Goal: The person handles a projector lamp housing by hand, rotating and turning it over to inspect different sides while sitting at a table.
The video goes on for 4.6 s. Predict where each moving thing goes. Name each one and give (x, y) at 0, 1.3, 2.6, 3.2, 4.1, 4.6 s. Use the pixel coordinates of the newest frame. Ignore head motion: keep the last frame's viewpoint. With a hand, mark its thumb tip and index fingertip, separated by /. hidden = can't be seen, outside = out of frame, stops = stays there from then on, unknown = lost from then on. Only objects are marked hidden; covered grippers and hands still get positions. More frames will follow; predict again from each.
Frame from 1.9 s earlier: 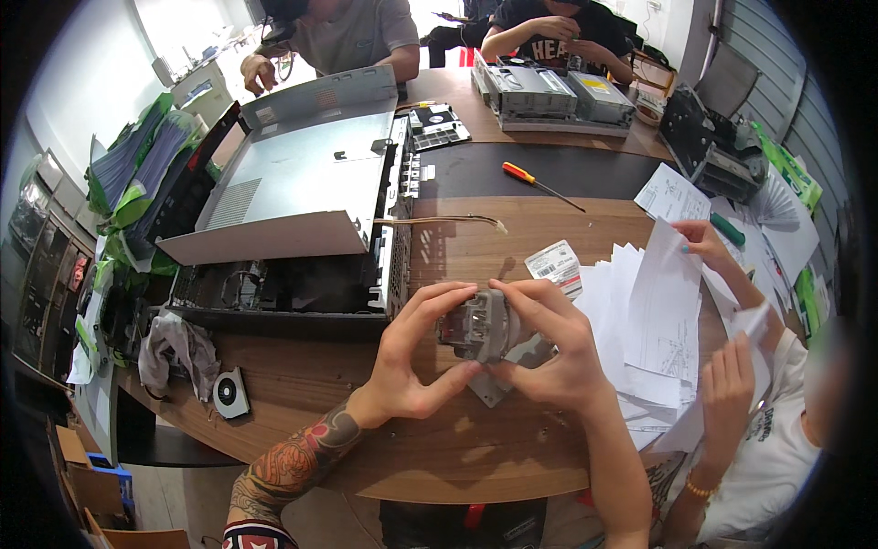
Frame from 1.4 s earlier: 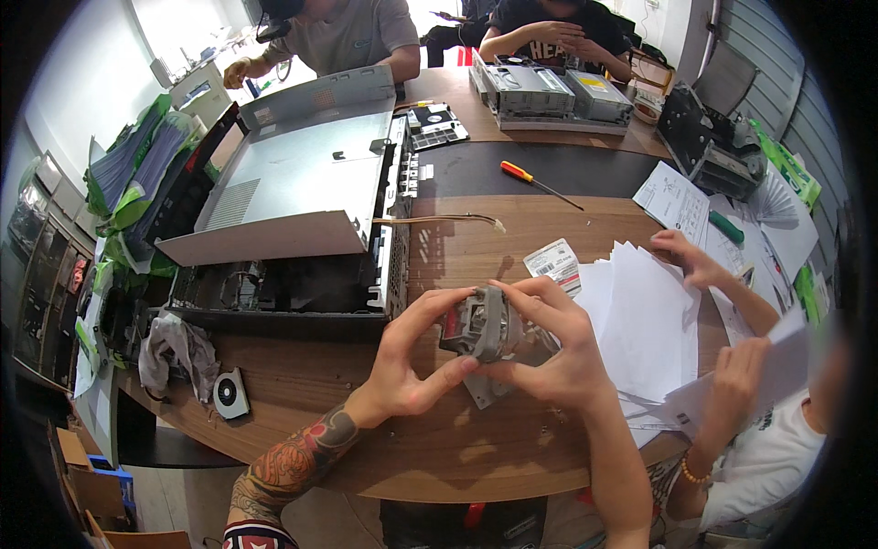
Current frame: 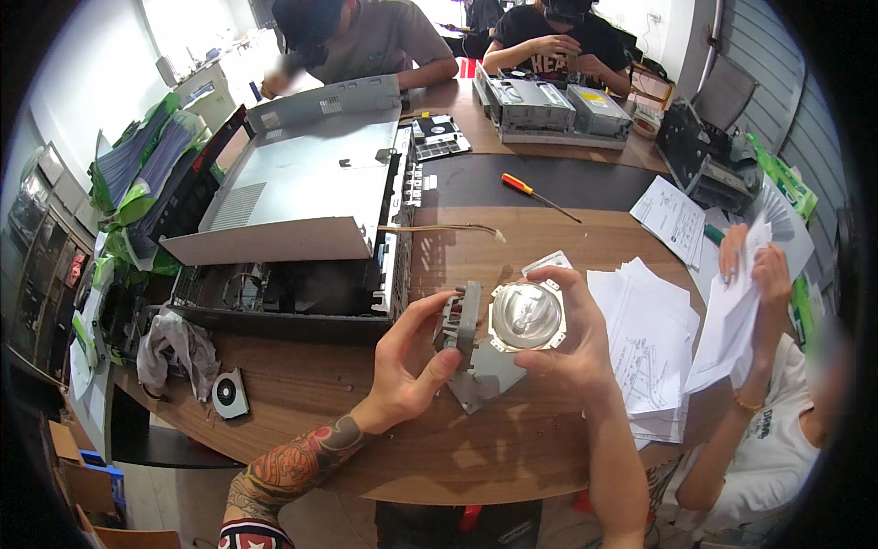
gray plastic lamp housing: (460, 325) (467, 341) hidden (478, 350) stops
projector lamp with silver reflector: (527, 316) (525, 310) (534, 326) (536, 336) (530, 338) (528, 342)
left hand: (463, 356)/(451, 289) (448, 346)/(468, 311) unknown
right hand: (510, 368)/(530, 277) (507, 353)/(526, 271) (496, 359)/(509, 308) (496, 362)/(514, 317) (489, 365)/(507, 325) (488, 367)/(507, 324)

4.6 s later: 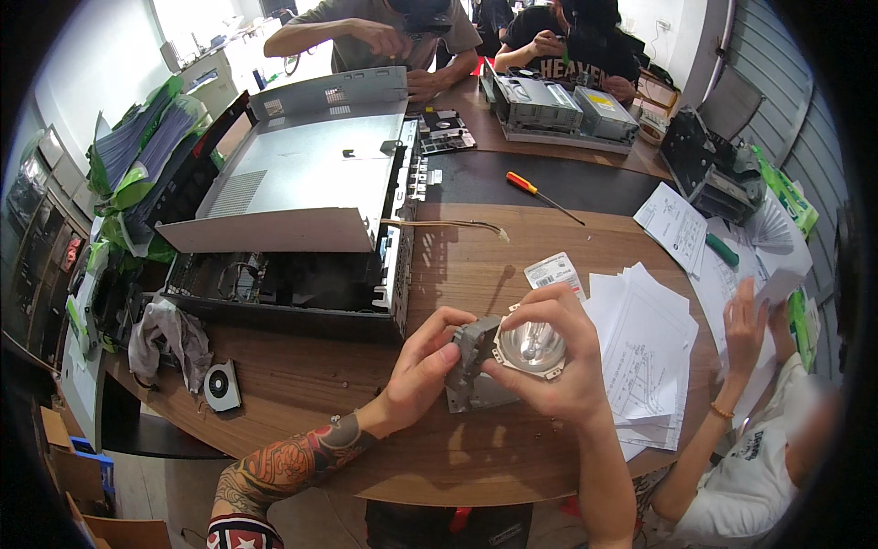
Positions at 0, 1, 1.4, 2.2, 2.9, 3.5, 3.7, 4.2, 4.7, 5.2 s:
gray plastic lamp housing: (473, 347) (455, 326) (453, 323) (450, 330) (435, 351) (464, 380) (467, 391) (467, 373) (464, 378) (451, 364)
projector lamp with silver reflector: (531, 343) (518, 335) (517, 331) (522, 331) (507, 339) (493, 354) (497, 364) (492, 353) stops
left hand: (451, 347)/(477, 322) (420, 312)/(458, 301) (421, 320)/(460, 303) (406, 315)/(463, 302) (428, 381)/(429, 300) (468, 423)/(471, 340) (471, 431)/(473, 345) (471, 418)/(470, 331) (467, 421)/(464, 338) (451, 403)/(450, 323)
right hand: (489, 368)/(510, 324) (482, 379)/(527, 281) (484, 382)/(524, 285) (492, 379)/(508, 315) (483, 385)/(505, 303) (477, 391)/(487, 315) (475, 394)/(485, 322) (474, 392)/(483, 312) (480, 387)/(498, 316) (483, 393)/(493, 310)

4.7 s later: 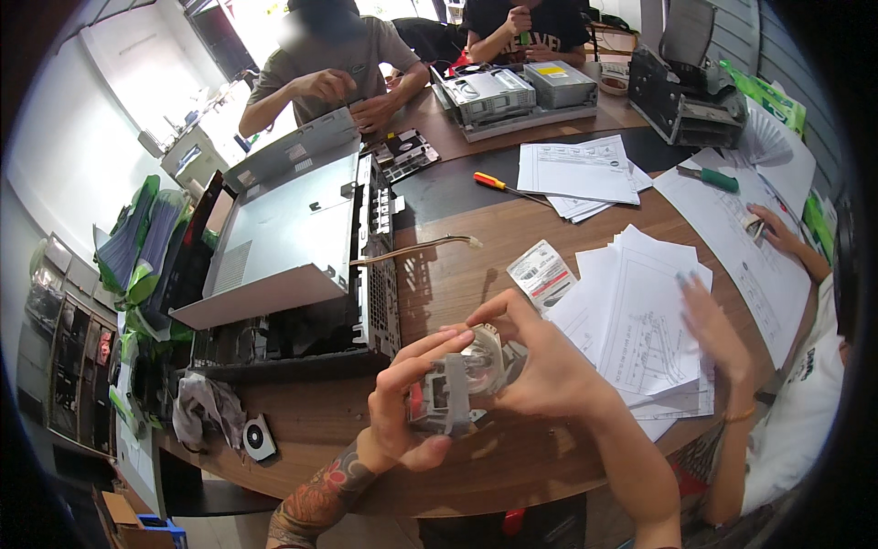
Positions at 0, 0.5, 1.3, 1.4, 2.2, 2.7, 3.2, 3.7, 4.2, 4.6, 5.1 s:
gray plastic lamp housing: (442, 395) (428, 383) (445, 385) (446, 384) (433, 409) (424, 394) (437, 405) (451, 408) (419, 393) (412, 367) (423, 383)
projector lamp with silver reflector: (481, 362) (476, 359) (481, 353) (484, 351) (480, 325) (477, 334) (474, 337) (474, 337) (475, 333) (473, 348) (479, 339)
left hand: (453, 435)/(433, 357) (434, 420)/(422, 345) (458, 419)/(437, 341) (455, 422)/(431, 343) (449, 448)/(431, 362) (430, 444)/(415, 356) (442, 445)/(439, 364) (453, 454)/(447, 372) (428, 440)/(419, 358) (412, 395)/(402, 328) (431, 421)/(414, 342)
right hand: (469, 398)/(474, 326) (471, 404)/(469, 320) (471, 399)/(468, 315) (471, 399)/(469, 316) (469, 367)/(485, 293) (467, 377)/(478, 295) (476, 377)/(475, 303) (479, 372)/(477, 304) (468, 373)/(479, 301) (472, 399)/(472, 316) (469, 388)/(481, 315)

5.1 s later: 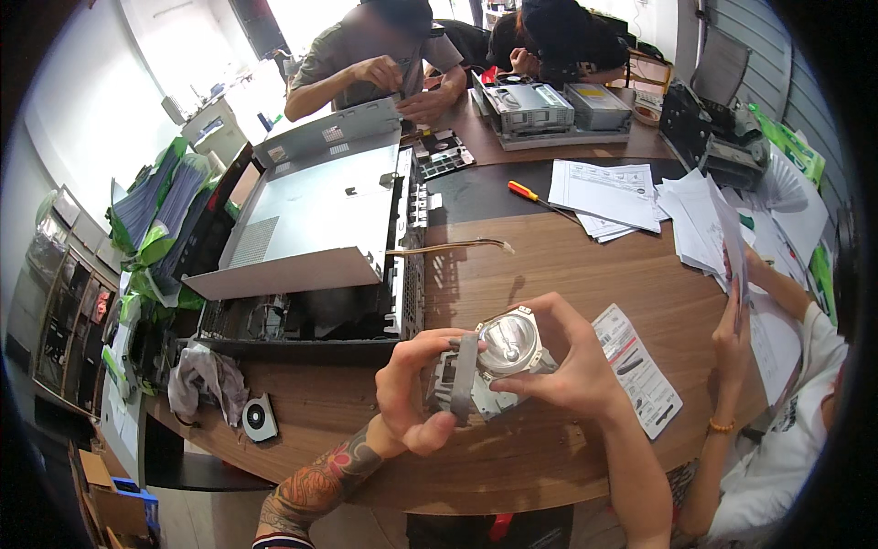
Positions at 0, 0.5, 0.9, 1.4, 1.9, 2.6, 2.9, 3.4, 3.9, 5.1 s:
gray plastic lamp housing: (454, 379) (480, 372) (484, 377) (480, 382) (477, 379) (475, 378) (477, 385) (463, 372) (471, 372) (461, 391)
left hand: (457, 417)/(450, 337) (493, 414)/(466, 337) (496, 417)/(472, 344) (491, 420)/(472, 349) (484, 421)/(463, 346) (482, 421)/(463, 347) (484, 427)/(463, 349) (462, 403)/(458, 336) (469, 407)/(464, 334) (458, 431)/(459, 348)
right hand: (494, 388)/(513, 319) (501, 377)/(527, 304) (502, 375)/(525, 303) (499, 377)/(518, 296) (496, 378)/(509, 296) (492, 375)/(518, 296) (495, 377)/(519, 295) (493, 392)/(499, 300) (496, 389)/(498, 293) (492, 373)/(519, 280)

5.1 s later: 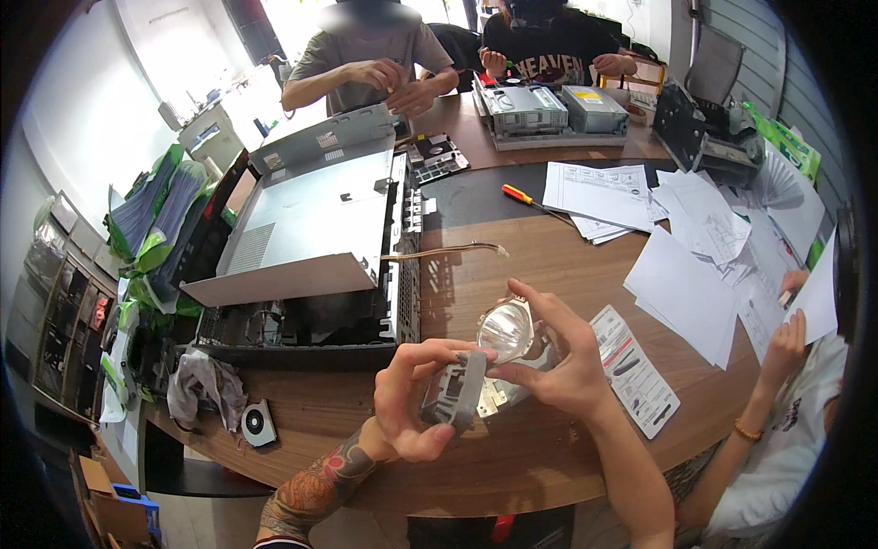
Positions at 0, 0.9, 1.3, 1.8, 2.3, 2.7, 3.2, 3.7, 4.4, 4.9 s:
gray plastic lamp housing: (456, 393) (446, 379) (444, 361) (447, 349) (455, 343) (463, 349) (476, 351) (477, 355) (472, 351) (468, 351)
projector lamp with silver reflector: (506, 331) (509, 333) (505, 344) (510, 346) (508, 340) (505, 350) (519, 354) (521, 356) (518, 351) (507, 346)
left hand: (453, 432)/(453, 350) (436, 411)/(446, 341) (434, 386)/(434, 321) (435, 374)/(436, 313) (456, 375)/(443, 308) (470, 379)/(450, 314) (479, 386)/(463, 320) unknown
right hand: (487, 375)/(512, 282) (491, 384)/(508, 284) (494, 395)/(502, 290) (498, 400)/(504, 293) (495, 392)/(513, 300) (493, 394)/(510, 313) (492, 395)/(505, 316) (493, 393)/(502, 317) (492, 395)/(502, 318) (505, 363)/(515, 329)

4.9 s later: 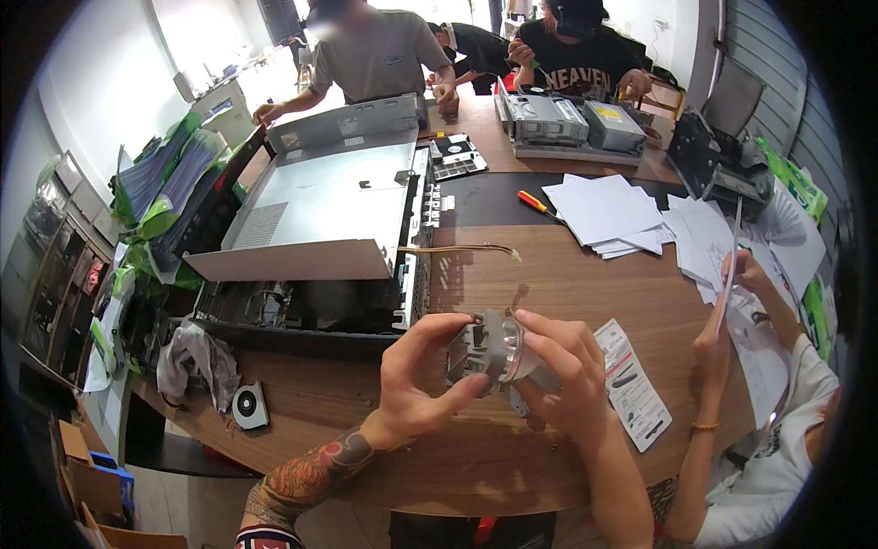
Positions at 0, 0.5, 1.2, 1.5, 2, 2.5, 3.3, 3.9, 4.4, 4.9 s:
gray plastic lamp housing: (479, 351) (483, 356) (484, 354) (485, 352) (482, 348) (483, 352) (478, 353) (481, 356) (473, 357) (493, 384)
projector lamp with silver reflector: (517, 350) (522, 360) (522, 361) (524, 361) (515, 355) (514, 358) (515, 362) (515, 364) (546, 342) (542, 387)
left hand: (483, 380)/(464, 317) (489, 380)/(471, 322) (490, 379)/(475, 322) (490, 379)/(476, 321) (484, 370)/(471, 318) (486, 371)/(473, 323) (489, 373)/(471, 324) (494, 377)/(472, 325) (482, 402)/(465, 319) (476, 425)/(497, 353)
right hand: (512, 367)/(530, 334) (514, 367)/(522, 347) (512, 367)/(519, 350) (513, 369)/(518, 352) (514, 365)/(516, 352) (511, 370)/(509, 359) (508, 366)/(514, 346) (509, 367)/(518, 347) (529, 386)/(548, 301) (520, 428)/(505, 346)

